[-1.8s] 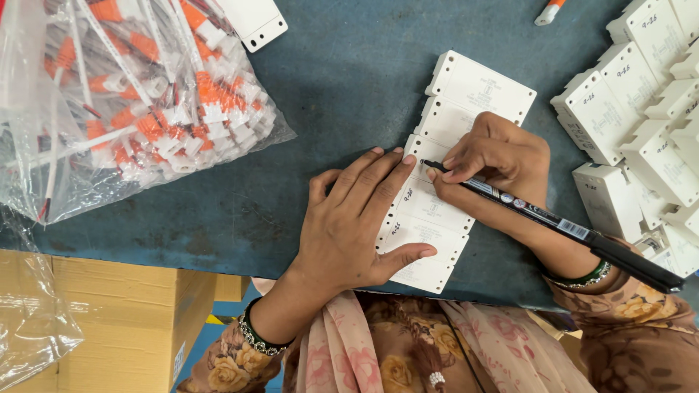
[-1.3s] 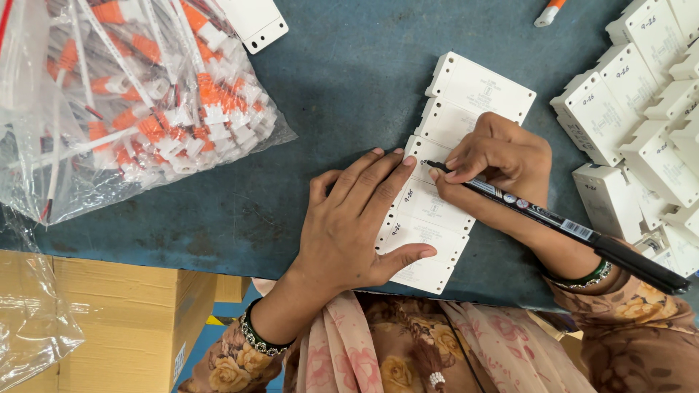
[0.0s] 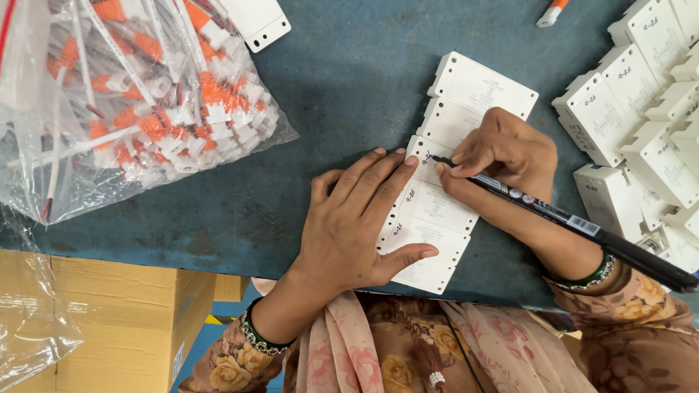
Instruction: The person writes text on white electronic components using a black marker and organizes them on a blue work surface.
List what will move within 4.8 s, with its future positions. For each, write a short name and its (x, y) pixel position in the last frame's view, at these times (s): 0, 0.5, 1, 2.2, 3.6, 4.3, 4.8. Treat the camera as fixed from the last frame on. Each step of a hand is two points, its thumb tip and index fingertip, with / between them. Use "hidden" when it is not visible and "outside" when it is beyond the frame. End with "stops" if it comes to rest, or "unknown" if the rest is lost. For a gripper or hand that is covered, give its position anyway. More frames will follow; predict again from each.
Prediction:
black marker: (564, 221) (584, 178) (571, 183) (566, 174) (566, 177) (604, 153) (623, 155)
left hand: (436, 254)/(407, 160) (441, 241)/(410, 142) (443, 215)/(414, 128) (445, 217)/(415, 127) (444, 219)/(415, 129) (443, 223)/(415, 131) (454, 217)/(432, 116)
right hand: (440, 168)/(463, 174) (460, 139)/(488, 147) (446, 144)/(473, 148) (450, 141)/(475, 144) (450, 135)/(473, 139) (481, 104)/(510, 115) (474, 122)/(504, 131)

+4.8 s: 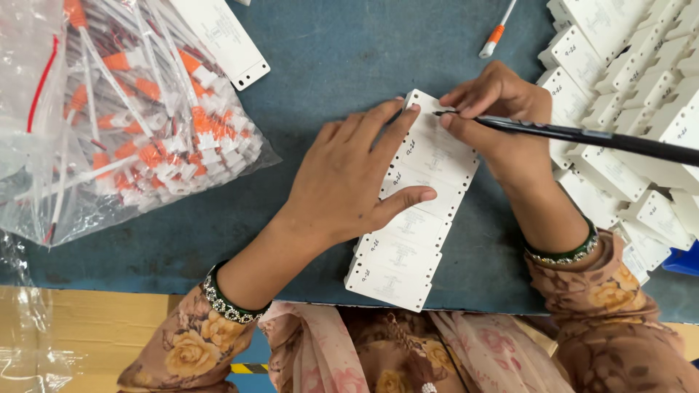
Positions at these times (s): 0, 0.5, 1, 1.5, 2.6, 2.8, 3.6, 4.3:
black marker: (573, 135) (537, 151) (536, 151) (541, 149) (544, 148) (545, 149) (555, 140) (532, 169)
left hand: (433, 197)/(408, 109) (423, 179)/(400, 106) (423, 176)/(398, 104) (425, 178)/(398, 105) (428, 183)/(401, 104) (428, 183)/(401, 103) (428, 183)/(403, 100) (412, 300)/(386, 218)
right hand: (447, 117)/(472, 122) (429, 130)/(452, 131) (429, 130)/(449, 130) (432, 128)/(453, 130) (433, 124)/(455, 125) (435, 123)/(456, 125) (445, 111)/(470, 118) (495, 105)/(506, 64)

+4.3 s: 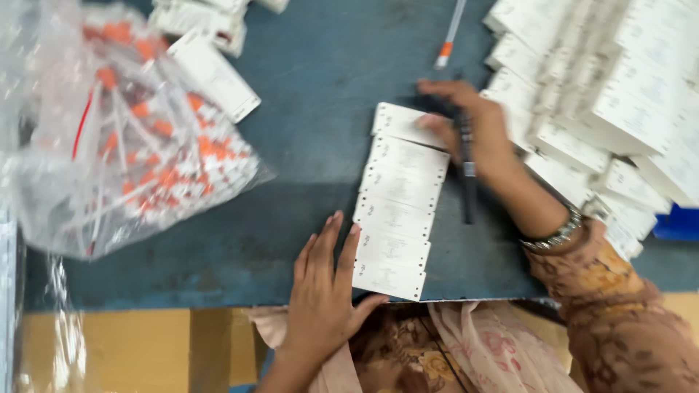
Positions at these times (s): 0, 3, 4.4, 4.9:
black marker: (467, 164) (453, 190) (511, 203) (437, 268)
white component with printed label: hidden hidden outside (152, 41)
right hand: (424, 119)/(425, 88) (412, 196)/(411, 185) (472, 179)/(474, 185) (372, 276)/(387, 254)

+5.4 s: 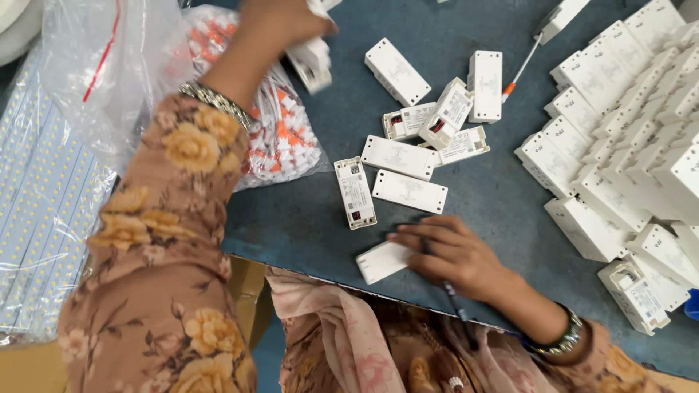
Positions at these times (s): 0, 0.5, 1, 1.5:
black marker: (449, 293) (515, 288) (516, 293) (547, 300)
white electronic component: (388, 260) (464, 235) (462, 236) (481, 243)
white component with printed label: (330, 92) (383, 158) (383, 158) hidden
white component with printed label: hidden (339, 41) (337, 86) (337, 86)
white electronic component: hidden outside (369, 46) outside
right hand: (414, 268)/(416, 261) (474, 252)/(490, 248) (470, 254)/(490, 246) (511, 252)/(529, 249)

